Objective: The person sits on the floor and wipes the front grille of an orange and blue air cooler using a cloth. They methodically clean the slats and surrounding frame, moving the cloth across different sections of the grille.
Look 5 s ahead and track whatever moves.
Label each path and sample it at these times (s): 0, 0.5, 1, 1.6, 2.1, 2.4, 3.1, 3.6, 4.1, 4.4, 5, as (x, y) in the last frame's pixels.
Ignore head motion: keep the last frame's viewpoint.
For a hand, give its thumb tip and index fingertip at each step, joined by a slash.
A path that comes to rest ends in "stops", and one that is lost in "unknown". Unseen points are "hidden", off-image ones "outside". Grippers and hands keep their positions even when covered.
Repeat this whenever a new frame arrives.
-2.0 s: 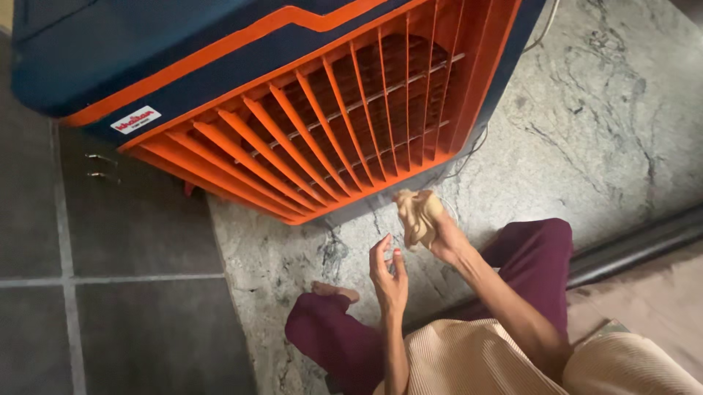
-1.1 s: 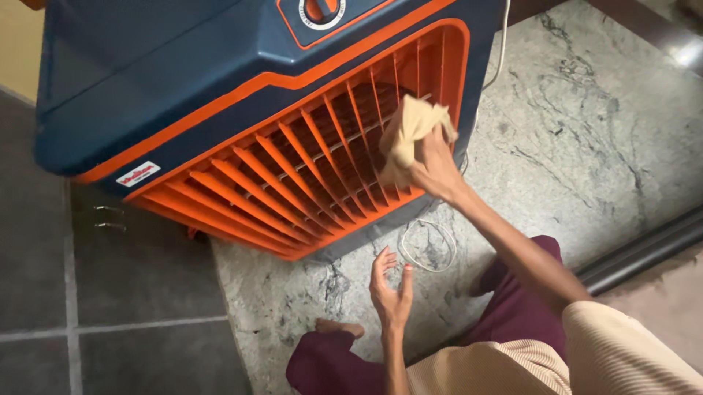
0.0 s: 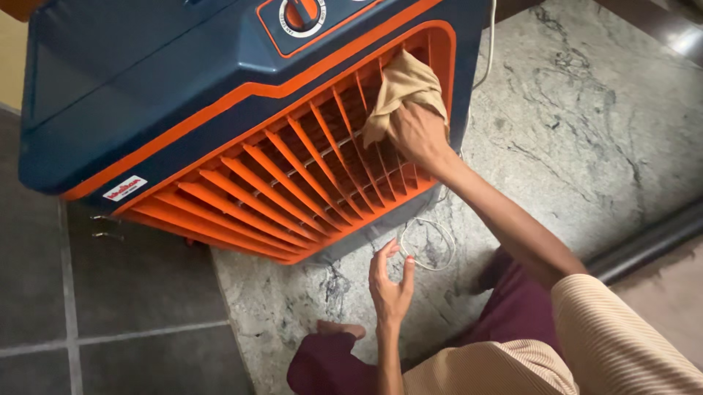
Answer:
beige cleaning cloth: (405, 91) (399, 202) (384, 175) (431, 85) (428, 67) (418, 78) (443, 46) (442, 52) (437, 62) (437, 68) (440, 74)
left hand: (409, 259)/(393, 241) (396, 213)/(362, 176) (376, 169)/(375, 156) (382, 134)/(380, 126) (395, 100)/(391, 106) (388, 93)/(383, 104) (385, 96)/(380, 96) (389, 94)/(382, 101) (393, 100)/(372, 89) (413, 99)/(376, 80) (404, 96)/(377, 77)
right hand: (383, 112)/(396, 105) (412, 183)/(394, 181) (419, 178)/(418, 160) (443, 78)/(451, 58) (423, 76)/(425, 53) (409, 100)/(414, 65) (437, 71)/(437, 42) (438, 63)/(447, 41) (431, 73)/(436, 55) (426, 78)/(434, 63) (431, 87)/(441, 69)

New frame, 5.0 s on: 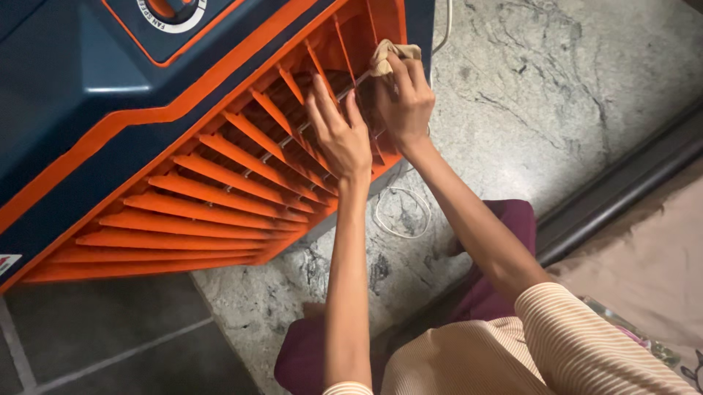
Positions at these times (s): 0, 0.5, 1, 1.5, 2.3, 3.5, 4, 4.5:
beige cleaning cloth: (390, 59) (393, 71) (398, 84) (403, 104) (407, 120) (405, 155) (407, 141) (404, 172)
left hand: (352, 91)/(316, 73) (372, 125)/(344, 94) (370, 127)/(343, 97) (379, 131)/(347, 100) (384, 130)/(350, 99) (371, 146)/(359, 102) (366, 143)/(354, 105) (367, 149)/(352, 111)
right hand: (382, 74)/(390, 55) (386, 83)/(390, 66) (396, 96)/(396, 79) (398, 116)/(401, 101) (401, 131)/(403, 115) (406, 162)/(402, 152) (395, 156)/(406, 140) (409, 170)/(409, 163)

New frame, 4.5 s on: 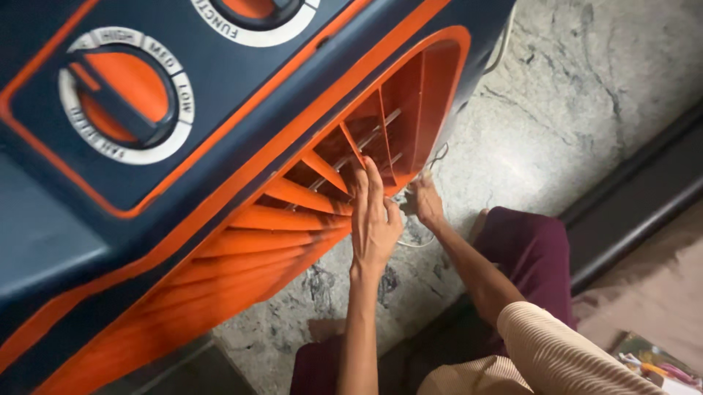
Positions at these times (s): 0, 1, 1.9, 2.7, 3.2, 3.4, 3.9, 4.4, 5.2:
beige cleaning cloth: (413, 191) (457, 302) (386, 228) (432, 91) (436, 128) (430, 147) (424, 177) (424, 188) (406, 206)
left hand: (385, 198)/(367, 157) (444, 318)/(425, 279) (409, 339)/(378, 305) (445, 329)/(422, 288) (458, 310)/(438, 271) (458, 306)/(439, 265) (448, 286)/(430, 249) (444, 265)/(429, 229) (427, 273)/(405, 241)
right hand: (419, 189)/(418, 180) (479, 271)/(454, 266) (351, 280)/(352, 260) (425, 41)/outside (430, 96)/(498, 58) (424, 123)/(479, 93) (424, 168)/(455, 149) (431, 174)/(457, 160) (417, 184)/(408, 185)

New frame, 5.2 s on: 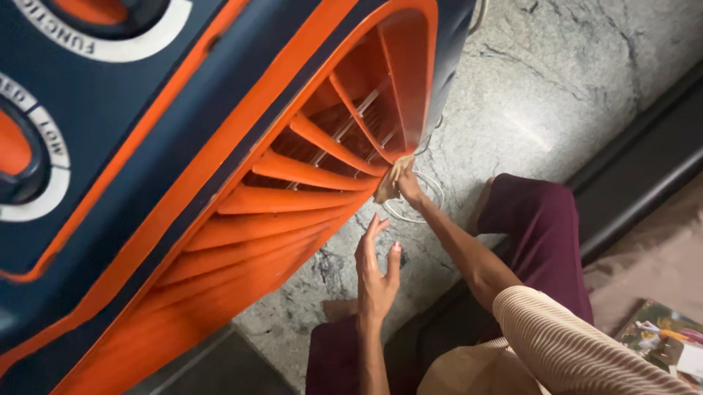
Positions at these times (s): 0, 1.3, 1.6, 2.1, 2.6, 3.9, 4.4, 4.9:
beige cleaning cloth: (392, 180) (377, 198) (342, 80) (347, 65) (348, 61) (354, 79) (362, 97) (359, 101)
left hand: (398, 244)/(375, 214) (346, 280)/(323, 261) (343, 220)/(306, 195) (307, 154)/(283, 139) (309, 128)/(296, 129) (298, 126)/(287, 127) (298, 126)/(286, 124) (295, 123)/(282, 119)
right hand: (401, 156)/(393, 159) (394, 215)/(392, 181) (341, 117)/(329, 80) (312, 108)/(329, 61) (314, 118)/(329, 43) (316, 118)/(323, 58) (339, 132)/(340, 89) (347, 137)/(333, 88)

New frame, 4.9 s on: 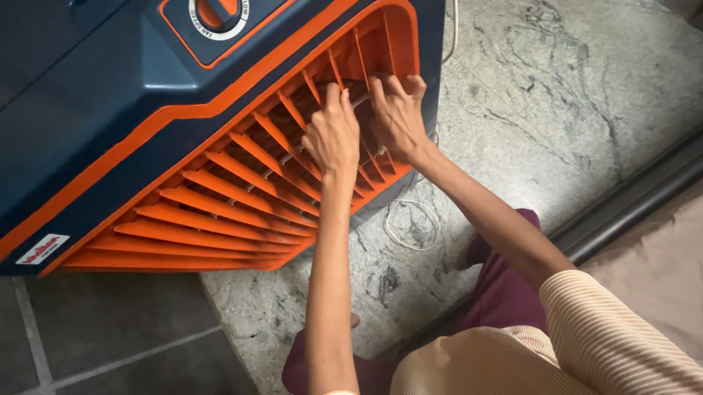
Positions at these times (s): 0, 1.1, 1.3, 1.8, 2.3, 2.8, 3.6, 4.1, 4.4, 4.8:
beige cleaning cloth: (389, 90) (401, 101) (382, 111) (379, 125) (389, 160) (397, 193) (400, 190) (396, 121) (383, 103) (389, 118)
left hand: (345, 91)/(336, 90) (344, 90)/(335, 90) (345, 90)/(335, 91) (345, 91)/(335, 91) (352, 148)/(344, 137) (397, 191)/(395, 175) (398, 188)/(399, 178) (370, 179)/(360, 159) stops
right hand: (376, 117)/(373, 78) (402, 100)/(404, 98) (381, 94)/(383, 90) (381, 103)/(376, 90) (393, 151)/(389, 133) (413, 156)/(411, 151) (414, 205)/(408, 195) (396, 154)/(400, 116) (376, 130)/(375, 110) (383, 138)/(388, 123)

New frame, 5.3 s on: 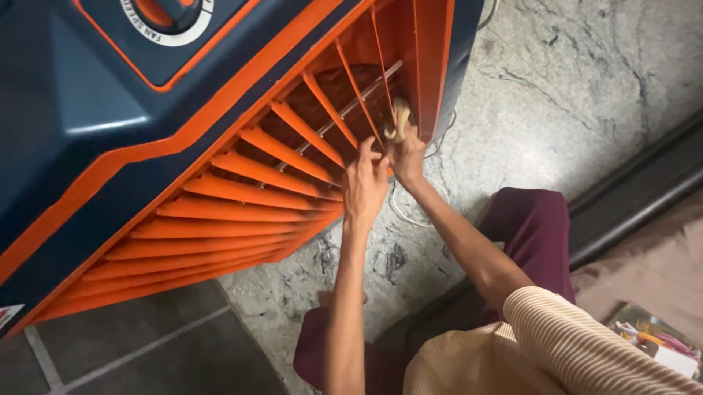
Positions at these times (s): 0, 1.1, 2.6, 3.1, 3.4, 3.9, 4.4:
beige cleaning cloth: (399, 118) (410, 140) (400, 156) (410, 142) (410, 133) (404, 149) (413, 139)
left hand: (384, 158)/(371, 138) (384, 132)/(379, 143) (397, 190)/(394, 183) (393, 204)/(389, 198) (391, 205)/(388, 201) (398, 205)/(395, 200) (395, 211)/(392, 204)
right hand: (390, 139)/(397, 116) (410, 140)/(397, 152) (397, 150)/(394, 128) (414, 162)/(413, 146) (416, 152)/(414, 138) (392, 153)/(401, 138) (406, 145)/(408, 138)

